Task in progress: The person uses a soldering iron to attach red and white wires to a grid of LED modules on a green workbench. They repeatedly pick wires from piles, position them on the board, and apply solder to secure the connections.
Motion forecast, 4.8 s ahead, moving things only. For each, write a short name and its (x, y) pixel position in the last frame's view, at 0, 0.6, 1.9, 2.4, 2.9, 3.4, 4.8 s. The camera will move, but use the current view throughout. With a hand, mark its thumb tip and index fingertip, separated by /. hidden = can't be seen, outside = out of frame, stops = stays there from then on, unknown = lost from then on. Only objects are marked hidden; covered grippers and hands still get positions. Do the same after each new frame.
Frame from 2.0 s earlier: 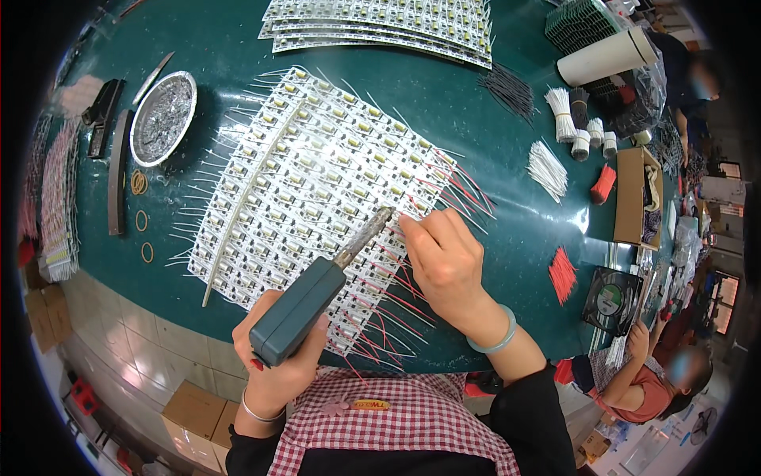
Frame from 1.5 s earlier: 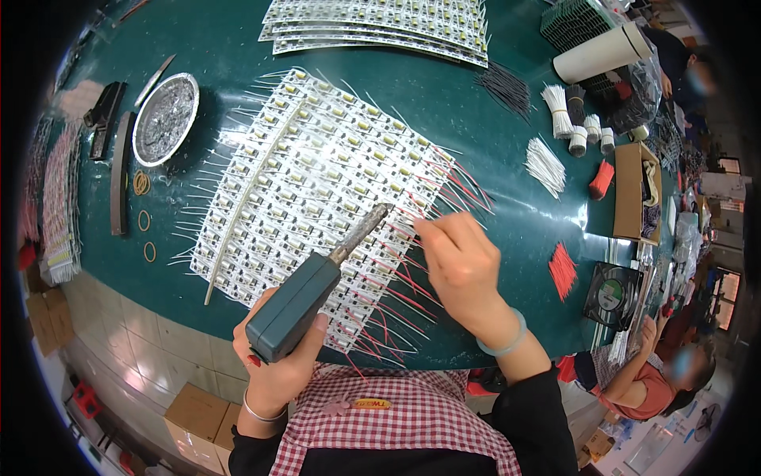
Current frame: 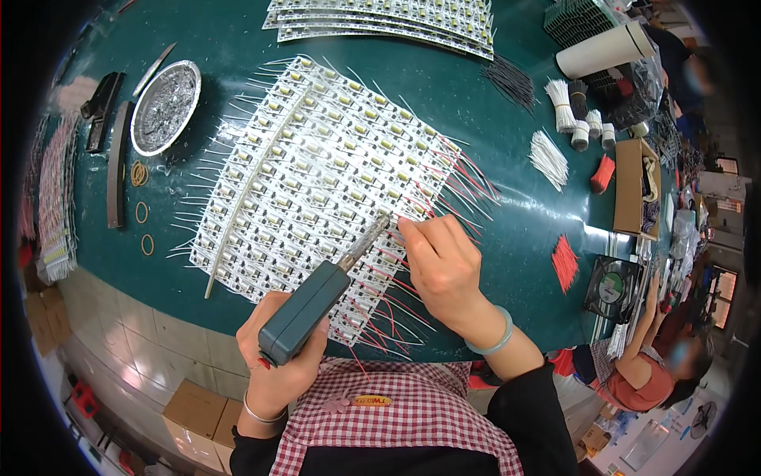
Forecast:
dark green soldering gun: (316, 299) (308, 300) (272, 296) (287, 310) (306, 314) (283, 315) (295, 328)
small bunch of white wires: (400, 218) (399, 217) (437, 242) (390, 234) (391, 234) (391, 235) (381, 251)
left hand: (319, 318)/(311, 308) (317, 323)/(307, 308) (301, 334)/(275, 293) (309, 336)/(287, 310) (314, 333)/(304, 321) (302, 339)/(288, 320) (310, 353)/(295, 334)
right hand: (413, 247)/(407, 222) (412, 246)/(406, 224) (453, 260)/(447, 244) (404, 252)/(397, 241) (405, 256)/(397, 240) (405, 257)/(398, 240) (396, 269)/(391, 259)

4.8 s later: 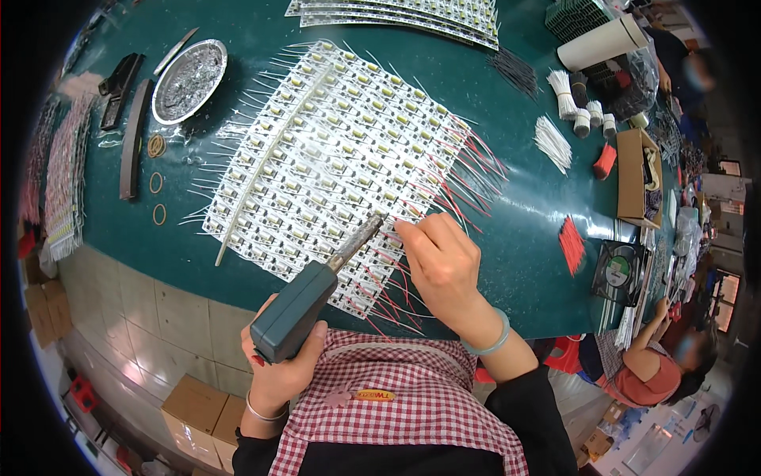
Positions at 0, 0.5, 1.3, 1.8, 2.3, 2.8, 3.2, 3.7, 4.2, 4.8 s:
dark green soldering gun: (307, 297) (313, 298) (296, 302) (295, 310) (306, 313) (298, 317) (291, 320) (296, 327) (296, 329) (262, 314)
small bunch of white wires: (396, 221) (396, 221) (429, 241) (388, 241) (389, 238) (389, 237) (390, 250) (378, 250) (378, 250) hidden
left hand: (321, 324)/(307, 303) (324, 323)/(315, 308) (313, 326)/(298, 304) (311, 335)/(298, 315) (315, 338)/(305, 322) (311, 341)/(301, 324) (307, 343)/(294, 323) (307, 351)/(297, 336) (306, 350)/(298, 336) (285, 336)/(263, 314)
right hand: (410, 240)/(406, 228) (410, 241)/(405, 228) (443, 260)/(439, 246) (401, 258)/(394, 248) (398, 252)/(396, 244) (399, 252)/(394, 243) (401, 260)/(398, 252) (389, 265)/(386, 257) (391, 265)/(387, 256) (442, 244)/(440, 237)

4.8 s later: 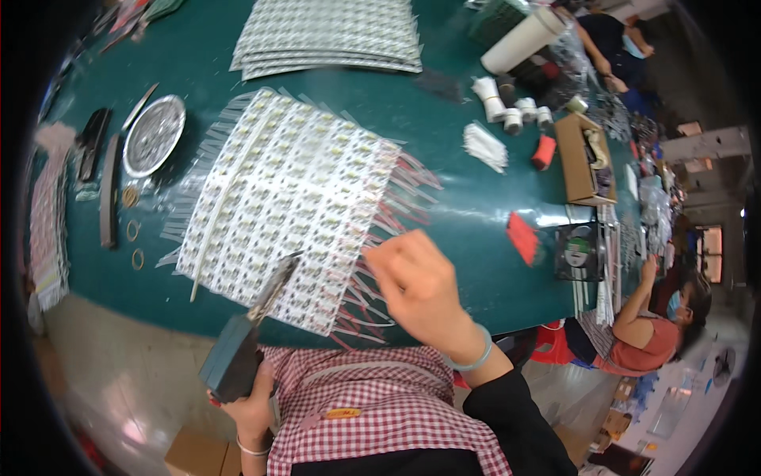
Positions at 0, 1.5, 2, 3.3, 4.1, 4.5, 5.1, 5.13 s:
dark green soldering gun: (239, 344) (238, 346) (234, 351) (273, 363) (264, 372) (264, 378) stops
small bunch of white wires: hidden (475, 163) (455, 169) (328, 287) (331, 290) (321, 302) stops
left hand: (262, 363)/(240, 344) (262, 366)/(238, 349) (263, 375)/(232, 351) (286, 385)/(275, 373) (282, 392)/(269, 377) (280, 396)/(267, 381) stops
right hand: (387, 256)/(383, 250) (482, 199)/(475, 190) (462, 192)/(456, 185) (347, 306)/(334, 291) (348, 309)/(336, 293) (339, 320)/(326, 305) stops

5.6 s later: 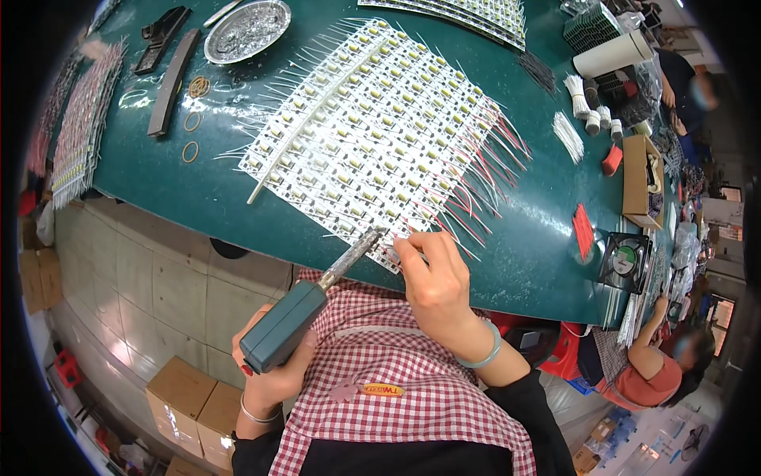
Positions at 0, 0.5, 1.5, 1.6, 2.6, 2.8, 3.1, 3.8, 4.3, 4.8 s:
dark green soldering gun: (297, 313) (294, 318) (300, 322) (299, 322) (274, 315) (268, 315) (259, 305) (263, 244) (324, 191) (378, 126)
small bunch of white wires: (396, 238) (387, 255) (385, 253) (385, 253) (411, 232) (398, 229) (406, 231) (561, 143) stops
left hand: (310, 336)/(300, 318) (307, 342)/(297, 322) (309, 343)/(299, 329) (309, 344)/(298, 330) (294, 337)/(276, 317) (289, 338)/(273, 318) (281, 329)/(263, 309) (292, 279)/(271, 252) (345, 230)/(309, 188) (398, 176)/(361, 116)
right hand: (405, 261)/(404, 240) (402, 276)/(394, 255) (400, 277)/(392, 254) (400, 276)/(392, 254) (424, 255)/(422, 236) (398, 247)/(403, 236) (411, 241)/(415, 237) (544, 112)/(550, 102) (527, 81)/(528, 75) (534, 87)/(530, 74)

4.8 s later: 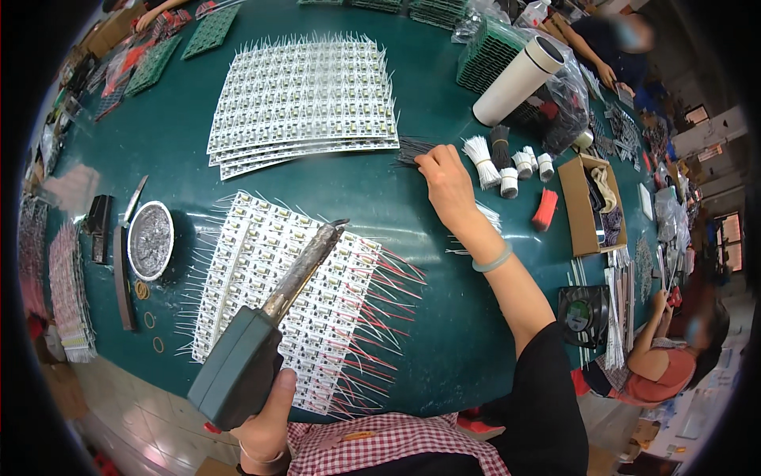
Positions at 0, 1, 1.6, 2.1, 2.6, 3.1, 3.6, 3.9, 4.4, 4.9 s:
dark green soldering gun: (253, 343) (256, 325) (261, 323) (267, 315) (270, 312) (271, 309) (292, 310) (304, 311) (313, 311) (304, 316)
small bunch of black wires: (413, 157) (400, 167) (425, 181) (428, 182) (409, 200) (387, 221) (364, 244) stops
left hand: (280, 375)/(238, 342) (283, 360)/(251, 329) (287, 359)/(258, 329) (292, 353)/(256, 317) (294, 348)/(259, 312) (295, 344)/(264, 312) (309, 339)/(292, 325) (313, 336)/(301, 323) (317, 333)/(307, 325) (314, 340)/(305, 328)
right hand: (430, 173)/(421, 162) (412, 214)/(408, 208) (408, 224)/(408, 218) (415, 219)/(412, 213) (420, 221)/(420, 217) (417, 229)/(414, 219) (383, 267)/(370, 245) stops

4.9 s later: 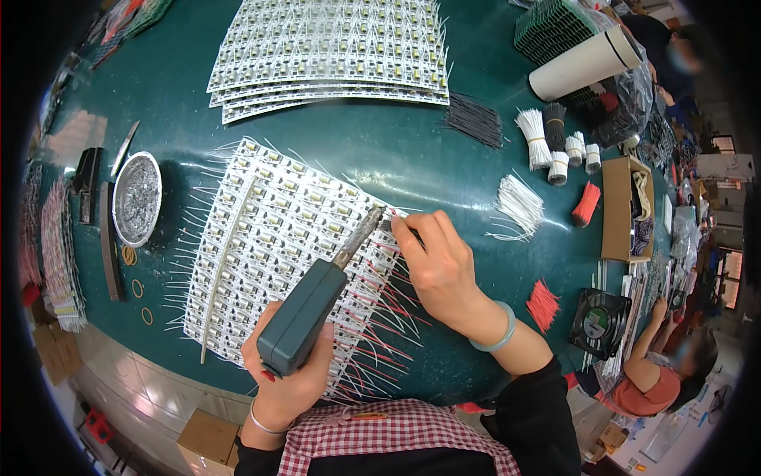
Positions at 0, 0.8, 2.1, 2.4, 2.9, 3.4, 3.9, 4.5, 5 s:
dark green soldering gun: (315, 299) (306, 313) (308, 315) (312, 314) (315, 312) (306, 315) (312, 312) (307, 309) (106, 307)
small bunch of black wires: (396, 218) (387, 233) stops
left hand: (326, 328)/(315, 315) (318, 340)/(305, 321) (317, 343)/(307, 326) (319, 341)/(308, 324) (321, 340)/(311, 326) (318, 340)/(307, 325) (321, 339)/(308, 324) (313, 339)/(293, 323) (136, 319)/(121, 306)
right hand: (409, 248)/(403, 219) (404, 267)/(396, 236) (401, 262)/(394, 236) (406, 260)/(390, 236) (404, 262)/(390, 238) stops

